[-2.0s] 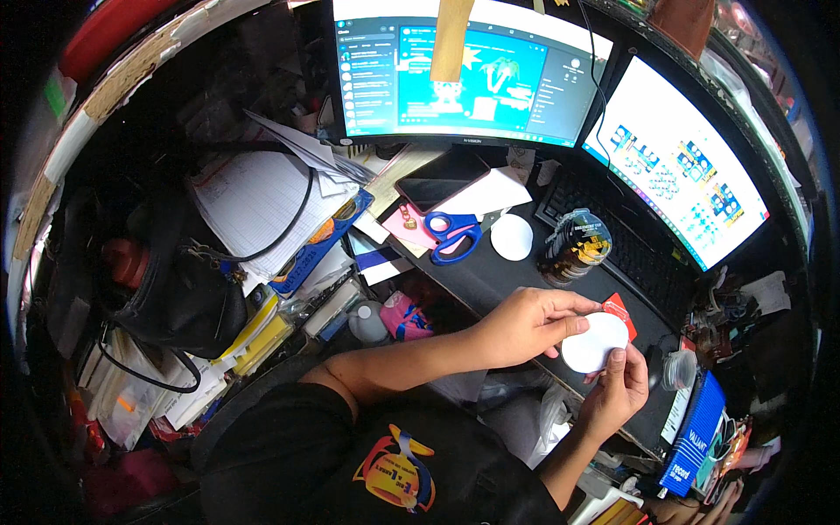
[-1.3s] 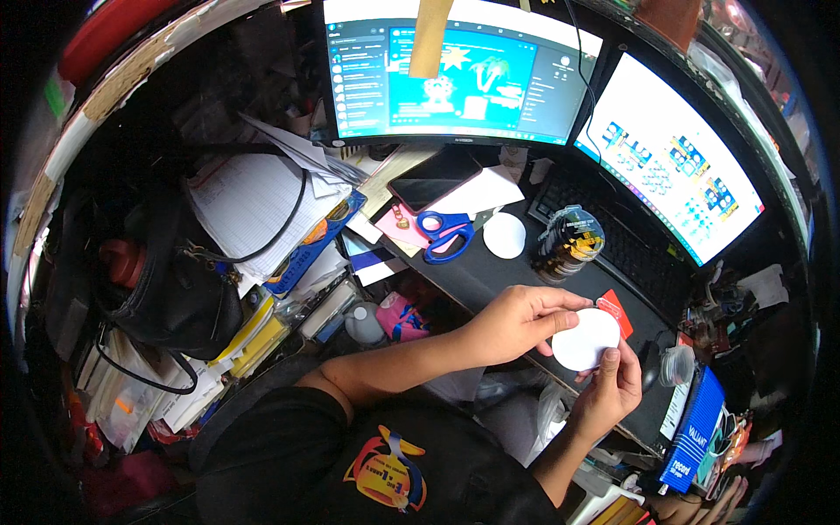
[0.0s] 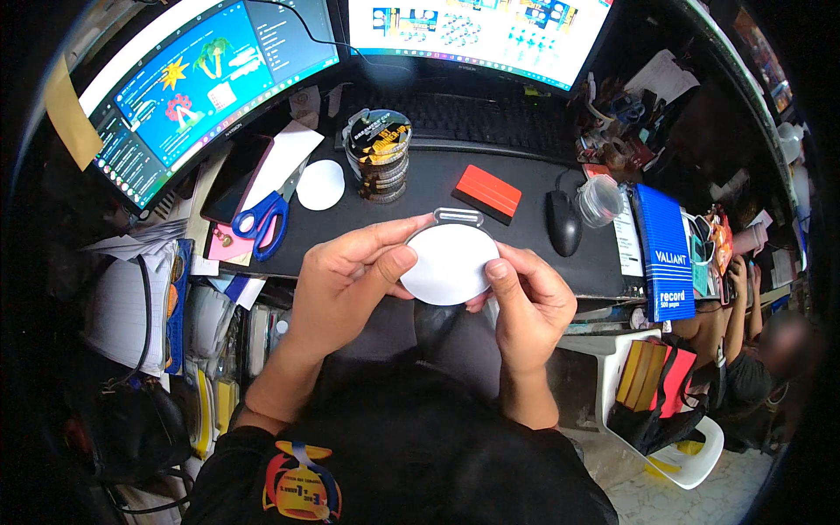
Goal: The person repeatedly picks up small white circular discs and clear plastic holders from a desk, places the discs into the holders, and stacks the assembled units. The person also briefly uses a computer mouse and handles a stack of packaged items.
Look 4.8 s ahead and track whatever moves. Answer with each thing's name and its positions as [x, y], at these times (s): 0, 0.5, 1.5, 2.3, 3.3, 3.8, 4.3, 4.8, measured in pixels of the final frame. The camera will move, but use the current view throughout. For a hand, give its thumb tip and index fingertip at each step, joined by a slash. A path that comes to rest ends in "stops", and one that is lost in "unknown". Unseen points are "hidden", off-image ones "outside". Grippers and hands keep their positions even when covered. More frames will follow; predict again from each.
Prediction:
red squeegee card: [487, 193] [487, 193] [487, 193] [487, 193] [487, 193] [480, 188] [507, 206] [469, 263]
clear medal with round sticker: [449, 262] [447, 262] [444, 256] [446, 266] [451, 268] [435, 266] [463, 241] [466, 244]
left hand: [410, 253]/[420, 218] [406, 249]/[420, 217] [405, 237]/[415, 209] [403, 250]/[421, 216] [419, 254]/[427, 229] [417, 249]/[419, 239] [449, 269]/[432, 228] [453, 228]/[453, 220]
right hand: [492, 266]/[489, 244] [491, 264]/[487, 244] [489, 253]/[481, 239] [494, 270]/[490, 247] [446, 253]/[480, 235] [474, 205]/[480, 195] [516, 223]/[524, 206] [483, 270]/[475, 248]

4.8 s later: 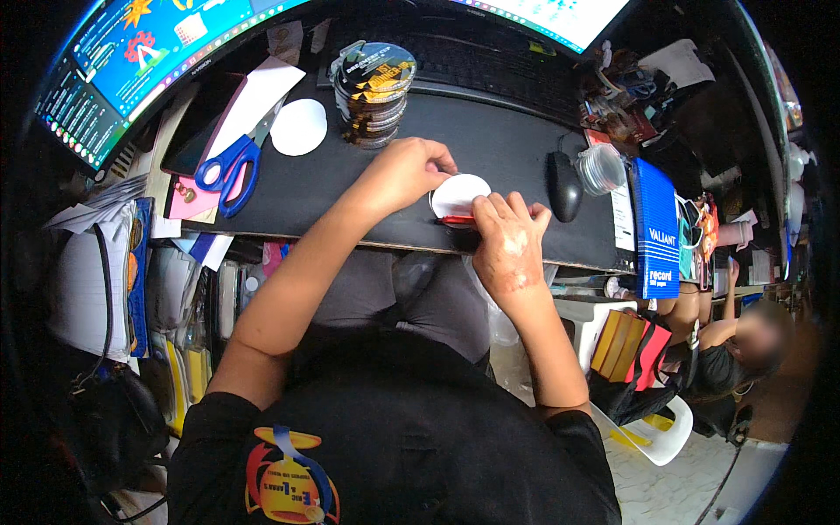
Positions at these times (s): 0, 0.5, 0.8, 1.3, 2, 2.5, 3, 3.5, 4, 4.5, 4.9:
red squeegee card: [465, 220] [460, 203] [457, 163] [463, 161] [506, 171] stops
clear medal with round sticker: [459, 199] [459, 199] [457, 201] [457, 201] [459, 221] [376, 68] stops
clear round plastic holder: hidden hidden hidden hidden hidden [607, 165] [598, 163] [532, 199] [340, 256] [268, 222] [278, 217]
left hand: [447, 180]/[447, 172] [446, 161]/[433, 154] [455, 262]/[447, 248] [457, 276]/[446, 265] [463, 270]/[487, 225] [393, 50]/[352, 28] [431, 83]/[414, 28] [494, 132]/[542, 168] [309, 202]/[372, 205] [216, 201]/[264, 194] [228, 194]/[276, 185]
right hand: [480, 229]/[473, 205] [485, 222]/[472, 199] [475, 174]/[471, 155] [484, 177]/[481, 149] [536, 295]/[545, 279] [590, 234]/[593, 222] [590, 165]/[619, 163] [527, 224]/[568, 163] [320, 173]/[312, 142] [301, 156]/[300, 149] [304, 164]/[289, 146]

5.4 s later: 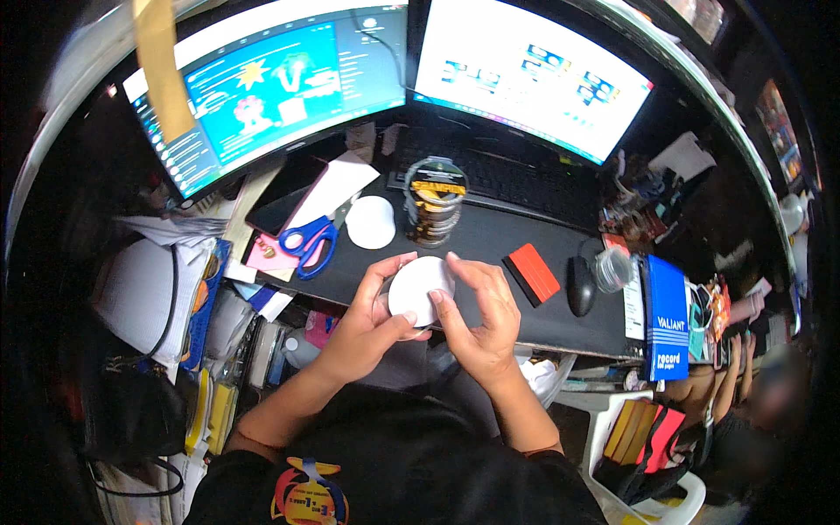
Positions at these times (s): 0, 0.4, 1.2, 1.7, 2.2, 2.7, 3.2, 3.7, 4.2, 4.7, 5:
clear round plastic holder: [415, 291] [455, 304] [468, 308] [463, 306] [471, 305] [489, 313] [492, 319] [490, 319] [493, 320] [491, 310] [493, 307]
white round sticker disc: [421, 291] [465, 305] [478, 312] [472, 317] [474, 313] [492, 318] [494, 323] [490, 323] [494, 323] [492, 312] [493, 309]
left hand: [415, 317]/[409, 257] [454, 333]/[450, 273] [469, 335]/[466, 272] [469, 318]/[469, 264] [467, 301]/[465, 268] [468, 304]/[466, 275] [467, 314]/[472, 283] unknown
right hand: [442, 297]/[452, 261] [480, 308]/[495, 274] [492, 318]/[509, 295] [476, 324]/[497, 310] [490, 314]/[493, 304] [518, 317]/[516, 304] [524, 324]/[522, 307] [523, 324]/[523, 308] [528, 325]/[526, 306] [530, 312]/[523, 298] [533, 308]/[525, 295]

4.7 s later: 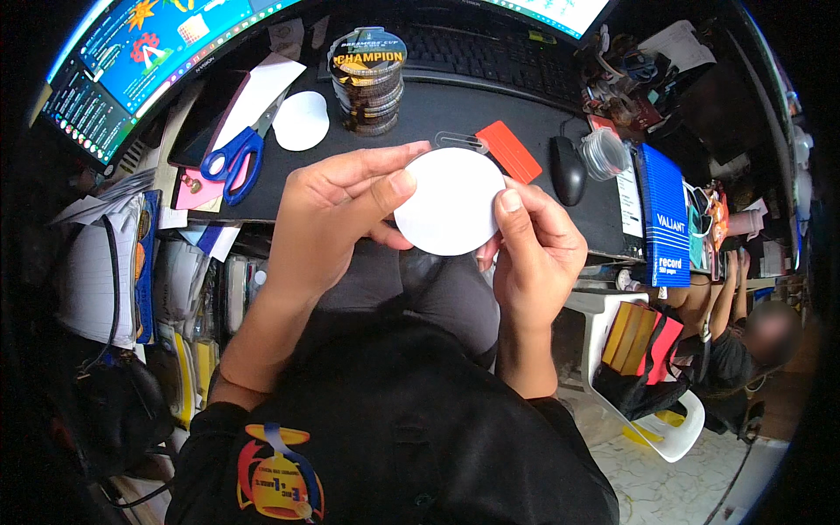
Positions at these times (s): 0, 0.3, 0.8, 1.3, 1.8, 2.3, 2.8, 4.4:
red squeegee card: [508, 152] [508, 152] [508, 152] [508, 152] [499, 143] [481, 193] [462, 182] [497, 130]
clear round plastic holder: [449, 198] [451, 194] [449, 199] [450, 213] [431, 168] [468, 175] [464, 184] [462, 171]
white round sticker disc: [449, 201] [451, 197] [449, 202] [450, 216] [431, 168] [468, 174] [464, 184] [462, 171]
left hand: [408, 174]/[419, 147] [408, 166]/[419, 142] [407, 175]/[420, 148] [420, 193]/[422, 171] [420, 194]/[400, 161] [445, 202]/[431, 180] [471, 173]/[466, 159] [485, 242]/[477, 194]
right hand: [504, 198]/[493, 180] [508, 192]/[495, 175] [505, 199]/[497, 185] [457, 176]/[463, 183] [498, 158]/[524, 128] [509, 208]/[496, 186] [491, 207]/[479, 179] [532, 276]/[533, 258]

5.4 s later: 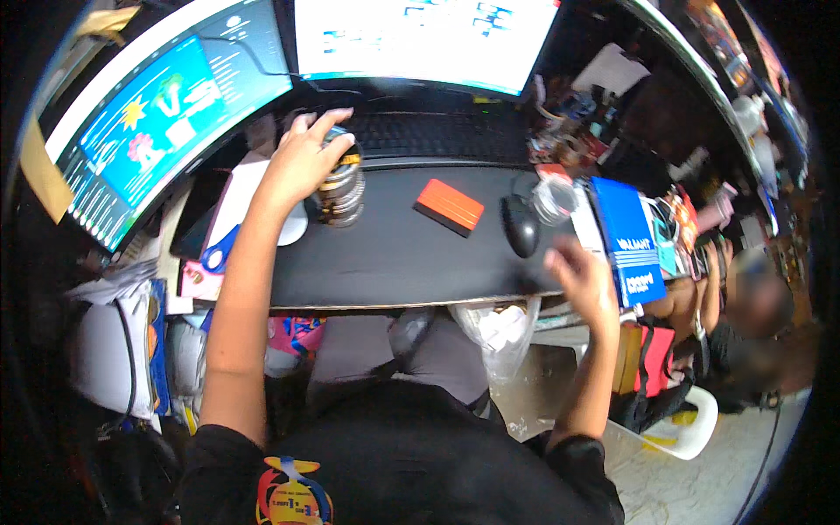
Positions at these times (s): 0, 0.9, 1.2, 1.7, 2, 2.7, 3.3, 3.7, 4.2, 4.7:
clear round plastic holder: [555, 197] [555, 197] [553, 195] [390, 241] [244, 290] [293, 265] [360, 258] [372, 256] [374, 247] [386, 252]
white round sticker disc: [287, 222] [287, 222] [287, 222] [287, 222] [282, 215] [284, 265] [360, 256] [375, 254] [385, 269] [395, 258]
left hand: [350, 142]/[341, 111] [461, 218]/[465, 208] [469, 217]/[477, 212] [390, 232]/[432, 221] [201, 274]/[235, 256] [275, 288]/[275, 234] [366, 287]/[347, 217] [389, 286]/[356, 212] [395, 276]/[377, 197] [386, 244]/[373, 226]
right hand: [550, 257]/[559, 247] [543, 193]/[575, 181] [542, 190]/[577, 178] [432, 224]/[396, 184] [286, 232]/[283, 211] [309, 258]/[303, 227] [384, 250]/[388, 212] [398, 254]/[405, 212] [410, 275]/[429, 253] [411, 265]/[421, 239]

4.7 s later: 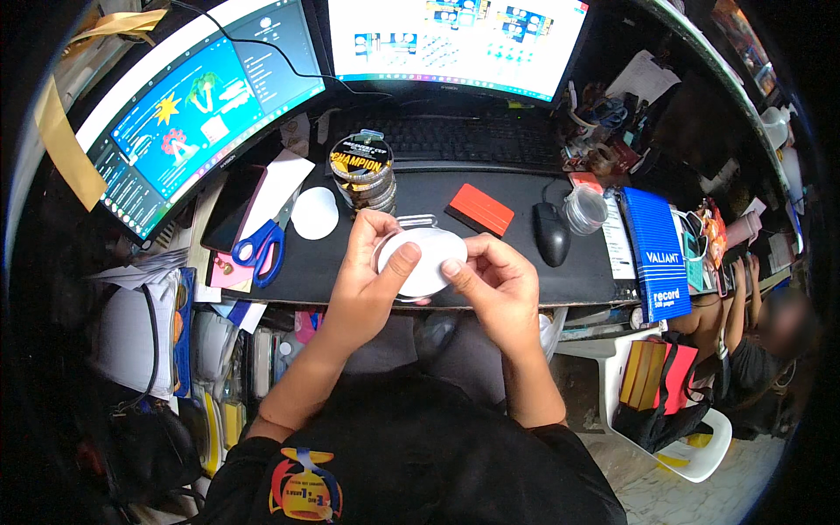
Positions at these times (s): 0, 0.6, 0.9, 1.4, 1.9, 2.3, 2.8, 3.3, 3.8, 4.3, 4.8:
clear round plastic holder: [415, 255] [432, 253] [428, 253] [427, 250] [428, 252] stops
left hand: [415, 247]/[403, 229] [407, 248]/[403, 219] [403, 245]/[402, 214] [399, 242]/[400, 212] [394, 245]/[398, 213] [393, 244]/[400, 214] [393, 240]/[402, 210] [395, 240]/[404, 211] [390, 240]/[403, 212] [390, 240]/[404, 212] [383, 239]/[398, 212]
right hand: [439, 268]/[450, 243] [460, 255]/[462, 241] [445, 260]/[457, 230] [459, 249]/[461, 232] [464, 250]/[466, 234] [466, 248]/[468, 234] [464, 249]/[465, 232] [471, 248]/[469, 230] [474, 251]/[472, 235] [476, 254]/[471, 234] unknown

